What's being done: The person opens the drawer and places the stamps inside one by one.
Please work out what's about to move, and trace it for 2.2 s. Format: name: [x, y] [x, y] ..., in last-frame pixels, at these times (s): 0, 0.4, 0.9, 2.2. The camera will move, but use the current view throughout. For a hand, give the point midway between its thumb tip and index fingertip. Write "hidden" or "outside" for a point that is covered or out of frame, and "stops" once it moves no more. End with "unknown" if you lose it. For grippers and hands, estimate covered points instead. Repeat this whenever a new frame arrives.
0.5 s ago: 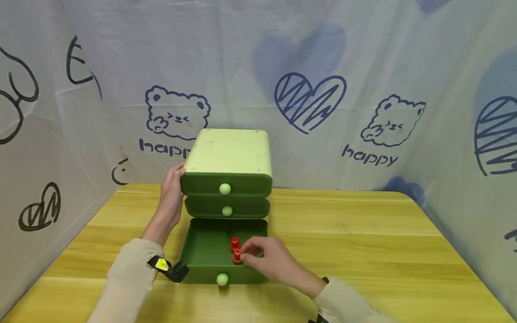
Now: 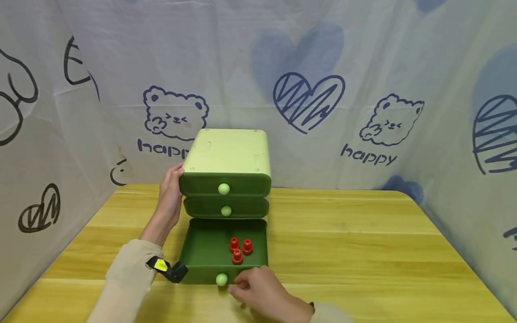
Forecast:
green drawer with round knob: [222, 254] [223, 254] [222, 252] [225, 235]
right hand: [230, 283] [228, 287] [220, 279] [227, 245]

